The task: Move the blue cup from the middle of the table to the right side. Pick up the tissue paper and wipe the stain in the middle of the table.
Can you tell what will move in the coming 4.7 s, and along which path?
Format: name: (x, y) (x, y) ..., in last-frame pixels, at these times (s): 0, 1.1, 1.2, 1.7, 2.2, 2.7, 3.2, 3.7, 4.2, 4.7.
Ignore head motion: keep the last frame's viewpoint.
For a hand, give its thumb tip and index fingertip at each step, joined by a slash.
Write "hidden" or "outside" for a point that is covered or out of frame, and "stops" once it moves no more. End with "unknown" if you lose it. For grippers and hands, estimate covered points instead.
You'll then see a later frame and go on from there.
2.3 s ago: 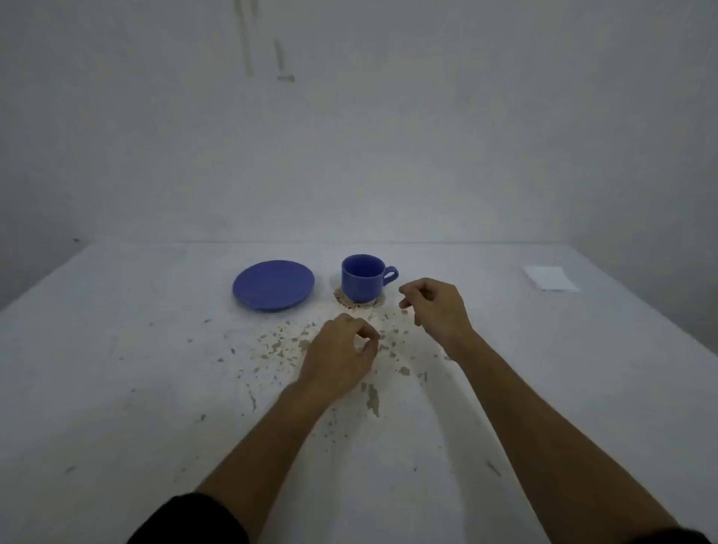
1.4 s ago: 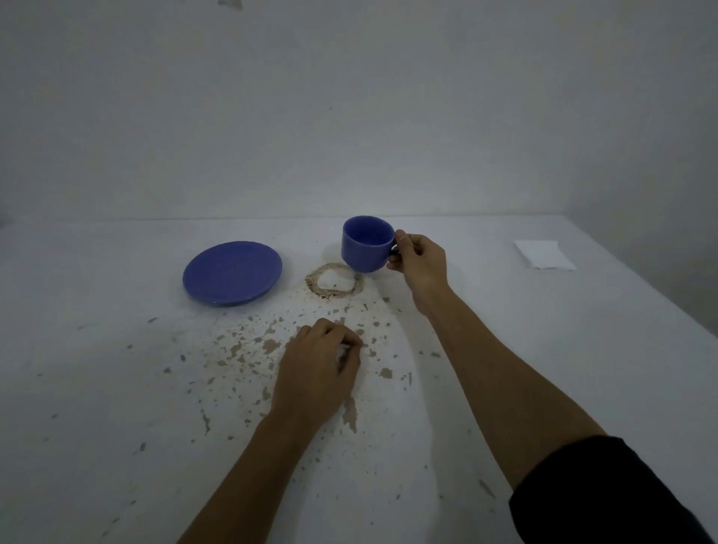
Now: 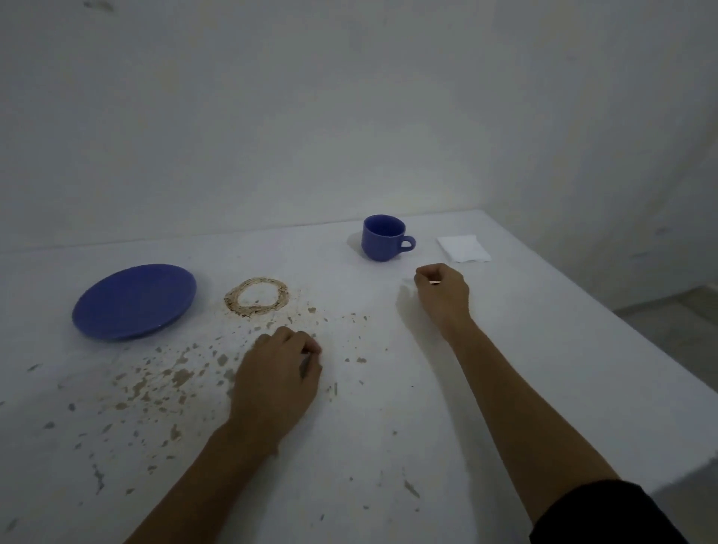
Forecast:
white tissue paper: (463, 248) (457, 242) (436, 252) (237, 345) (194, 320) (214, 321) (216, 313) (215, 308) (225, 307) (230, 306)
left hand: (315, 349)/(316, 344) (430, 326)/(428, 328) (414, 312)/(417, 313) (232, 327)/(239, 330) (175, 327)/(182, 333) (226, 334)/(215, 330) (226, 323)/(221, 301) (221, 321)/(220, 302) (234, 323)/(235, 299) (233, 330)/(242, 300)
right hand: (422, 273)/(421, 269) (468, 252)/(461, 255) (450, 263)/(444, 266) (247, 341)/(238, 343) (265, 338)/(261, 326) (276, 336)/(270, 330) stops

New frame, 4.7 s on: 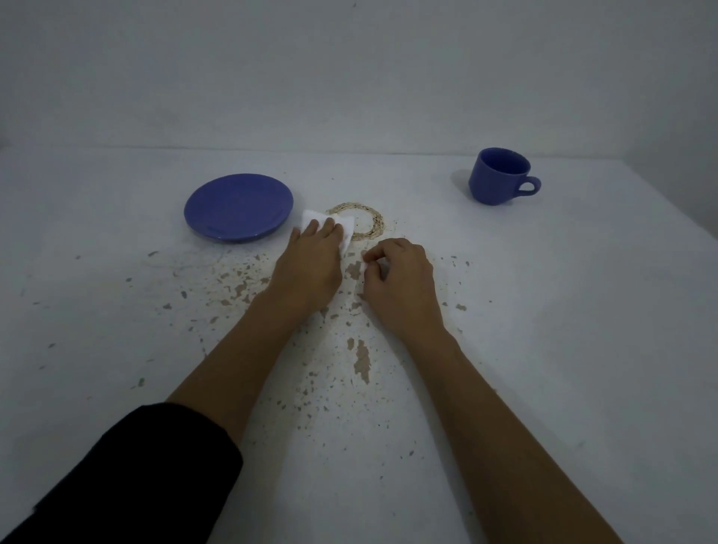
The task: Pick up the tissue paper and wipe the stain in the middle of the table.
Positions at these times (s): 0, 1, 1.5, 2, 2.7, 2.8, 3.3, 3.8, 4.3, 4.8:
white tissue paper: (329, 227) (349, 226) (352, 233) (352, 227) (320, 244) (326, 242) (317, 221) (337, 216) stops
left hand: (330, 251)/(340, 222) (337, 252)/(360, 216) (345, 253)/(364, 216) (343, 254)/(366, 219) (309, 268)/(323, 227) (323, 270)/(336, 229) (339, 253)/(325, 217) (326, 236)/(343, 211) (323, 228)/(338, 206) (320, 230)/(342, 203)
right hand: (375, 264)/(364, 261) (375, 262)/(365, 260) (378, 259)/(371, 276) (381, 259)/(374, 275) (385, 264)/(386, 281) (383, 262)/(381, 281) (389, 259)/(383, 264) (391, 257)/(385, 263) (390, 258)/(384, 264) (390, 258)/(378, 263)

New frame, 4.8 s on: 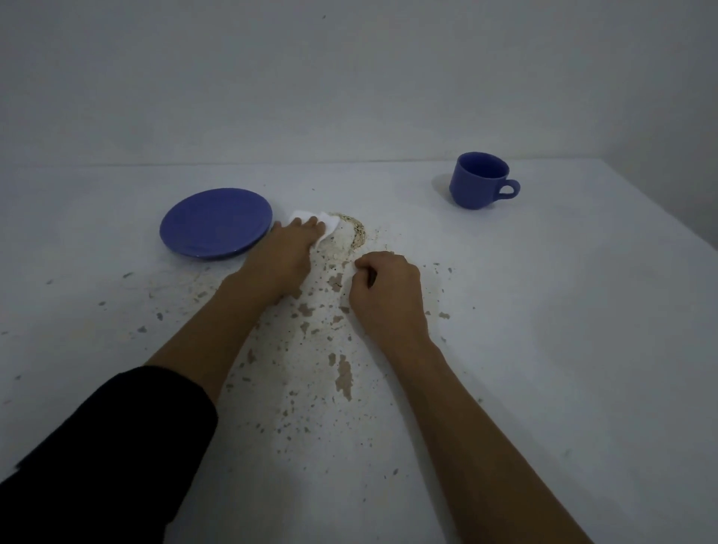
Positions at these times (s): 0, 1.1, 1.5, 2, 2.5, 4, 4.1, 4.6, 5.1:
white tissue paper: (314, 224) (342, 242) (320, 245) (336, 245) (354, 206) (363, 205) (345, 211) (373, 213) (370, 220)
left hand: (299, 243)/(321, 215) (327, 267)/(350, 239) (296, 245)/(314, 228) (301, 225)/(311, 227) (319, 259)/(319, 250) (320, 261)/(317, 251) (319, 262)/(316, 252) (316, 263)/(315, 253) (303, 263)/(317, 251)
right hand: (369, 269)/(359, 275) (370, 263)/(357, 263) (374, 249)/(367, 231) (352, 241)/(339, 236) (367, 216)/(358, 210) (354, 226)/(353, 225) (335, 239)/(336, 239) (362, 240)/(363, 236) (357, 248)/(356, 243)

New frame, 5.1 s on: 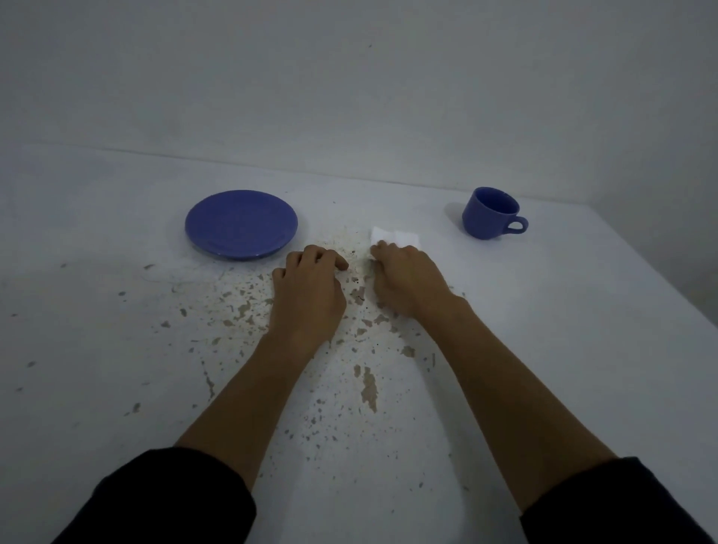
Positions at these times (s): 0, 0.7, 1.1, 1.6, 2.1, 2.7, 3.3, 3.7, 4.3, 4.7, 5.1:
white tissue paper: (395, 239) (362, 260) (378, 235) (383, 245) (358, 231) (342, 281) (331, 307) (345, 317) (572, 397) outside outside
left hand: (329, 273)/(342, 263) (326, 270)/(320, 228) (301, 269)/(309, 227) (300, 266)/(311, 227) (299, 269)/(307, 228) (300, 269)/(315, 235) (302, 269)/(321, 245) (301, 280)/(321, 257) (479, 376)/(514, 370) outside outside
right hand: (381, 263)/(378, 259) (333, 297)/(337, 275) (359, 248)/(361, 251) (394, 266)/(375, 256) (360, 249)/(344, 236) (364, 282)/(339, 269) (367, 317)/(330, 301) (356, 316)/(337, 311) (568, 403)/(567, 364) outside outside

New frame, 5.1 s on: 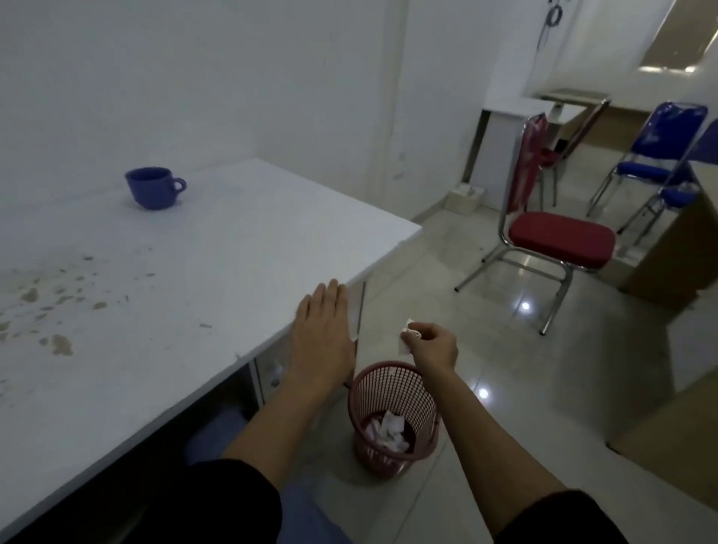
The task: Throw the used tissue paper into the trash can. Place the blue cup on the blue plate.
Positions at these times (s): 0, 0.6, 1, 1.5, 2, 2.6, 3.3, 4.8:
blue plate: outside outside outside outside outside outside (15, 258) (17, 262)
left hand: (353, 331)/(341, 280) (344, 331)/(339, 280) (305, 288)/(313, 284) (28, 309)/(46, 304) outside outside outside (102, 280)/(103, 276)
right hand: (403, 333)/(407, 326) (403, 346)/(399, 340) (339, 262)/(333, 262) (80, 289)/(73, 297) outside outside outside (170, 180)/(173, 180)

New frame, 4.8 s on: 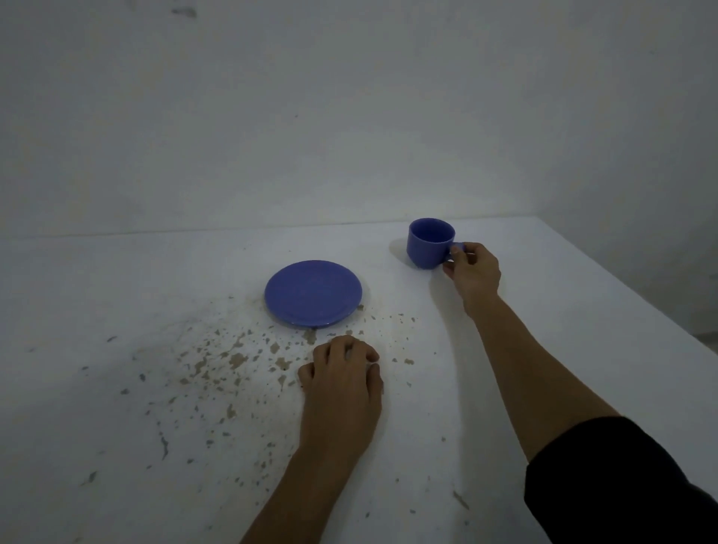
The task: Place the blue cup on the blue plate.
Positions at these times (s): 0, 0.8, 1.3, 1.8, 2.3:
blue cup: (431, 243) (311, 272) (315, 277) stops
left hand: (372, 361)/(372, 351) (290, 387)/(294, 373) stops
right hand: (458, 248)/(459, 246) (348, 274)/(343, 271) (350, 272)/(345, 266) (352, 268)/(342, 260) (374, 275)/(370, 254)

